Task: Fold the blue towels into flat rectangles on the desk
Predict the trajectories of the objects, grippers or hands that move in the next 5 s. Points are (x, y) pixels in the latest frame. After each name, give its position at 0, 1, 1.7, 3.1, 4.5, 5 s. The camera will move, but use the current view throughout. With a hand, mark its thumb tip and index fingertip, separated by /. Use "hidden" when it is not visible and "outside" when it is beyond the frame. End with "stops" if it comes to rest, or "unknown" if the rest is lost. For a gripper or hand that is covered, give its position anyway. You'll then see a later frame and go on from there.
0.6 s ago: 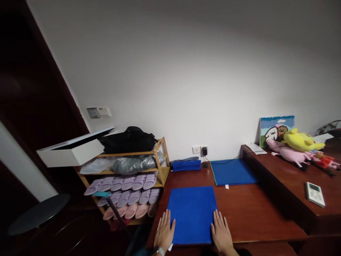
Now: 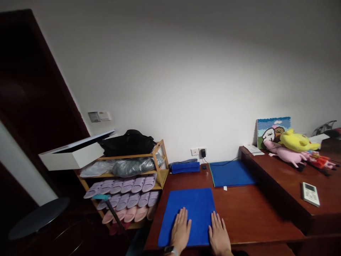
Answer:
left hand: (189, 221)/(187, 210) (173, 228)/(170, 216) (173, 227)/(169, 217) (204, 221)/(202, 210) (174, 225)/(170, 214) (189, 213)/(189, 204)
right hand: (209, 227)/(210, 215) (210, 227)/(211, 215) (210, 226)/(211, 214) (209, 226)/(210, 214) (208, 212)/(209, 203) (207, 212)/(208, 202)

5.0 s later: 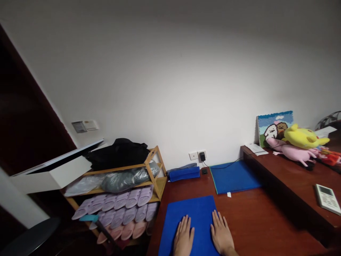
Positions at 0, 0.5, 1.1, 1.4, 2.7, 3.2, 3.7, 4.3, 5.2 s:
royal blue towel: (191, 225) (191, 227) (192, 228) (191, 227) (192, 233) (189, 230) (195, 234) stops
left hand: (192, 229)/(191, 217) (178, 232)/(176, 220) (174, 234)/(171, 222) (173, 234)/(171, 222) (173, 231)/(169, 219) (206, 208)/(203, 199) (175, 214)/(171, 206) (179, 211)/(177, 203) (174, 220)/(171, 211)
right hand: (212, 225)/(212, 213) (212, 225)/(213, 212) (211, 216)/(212, 205) (211, 215)/(212, 205) (210, 205)/(211, 196) stops

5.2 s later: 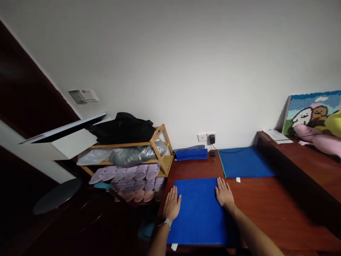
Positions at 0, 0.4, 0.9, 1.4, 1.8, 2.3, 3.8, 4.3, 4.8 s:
royal blue towel: (198, 210) (198, 207) (195, 209) (199, 208) (198, 209) (198, 206) (195, 208) (192, 213) (188, 227)
blue towel with green trim: (246, 162) (246, 162) (246, 162) (246, 162) (246, 162) hidden (270, 217) outside outside
left hand: (180, 196)/(176, 187) (179, 195)/(176, 186) (214, 203)/(211, 191) (185, 210)/(180, 198) (184, 209)/(179, 198) (182, 209)/(179, 197) (174, 214)/(173, 203) unknown
right hand: (217, 187)/(218, 179) (216, 198)/(218, 188) (217, 199)/(218, 188) (218, 201)/(219, 191) (219, 217)/(220, 203) (222, 204)/(220, 192) (244, 241)/(242, 225) (227, 245)/(217, 239) (226, 241)/(223, 245)

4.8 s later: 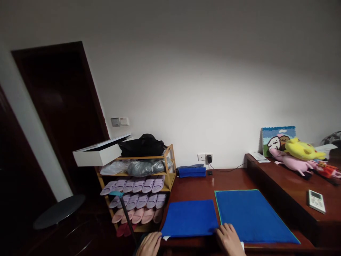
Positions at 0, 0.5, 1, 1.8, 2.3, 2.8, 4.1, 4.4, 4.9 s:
royal blue towel: (191, 218) (215, 245) (249, 217) (247, 209) (247, 209) (247, 209) (225, 213) (219, 213) (216, 213)
blue towel with green trim: (251, 215) (251, 215) (251, 215) (251, 215) (251, 215) (251, 215) (226, 208) (220, 210) (217, 209)
left hand: (158, 239)/(163, 233) (171, 226)/(175, 221) (213, 185)/(216, 187) unknown
right hand: (219, 231)/(216, 233) (260, 228)/(255, 221) (274, 185)/(271, 187) (285, 220)/(281, 220) (293, 235)/(282, 228) (280, 227)/(277, 223) (250, 224)/(248, 215) (244, 221)/(243, 211) (240, 220)/(238, 213)

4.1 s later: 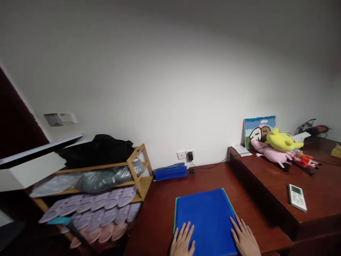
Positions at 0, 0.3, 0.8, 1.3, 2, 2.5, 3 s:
royal blue towel: (206, 222) (198, 225) (195, 223) (194, 221) (198, 221) (196, 220) (197, 227)
blue towel with green trim: (205, 221) (198, 224) (195, 221) stops
left hand: (189, 240)/(194, 224) (182, 245)/(188, 227) (218, 236)/(218, 219) (214, 240)/(216, 230) (183, 204)/(180, 196) (202, 206)/(201, 196) (176, 219)/(175, 208)
right hand: (232, 230)/(230, 218) (226, 230)/(224, 216) (222, 227)/(219, 217) (211, 198)/(213, 191) (213, 200)/(215, 192) (213, 200)/(215, 192) (217, 213)/(217, 202)

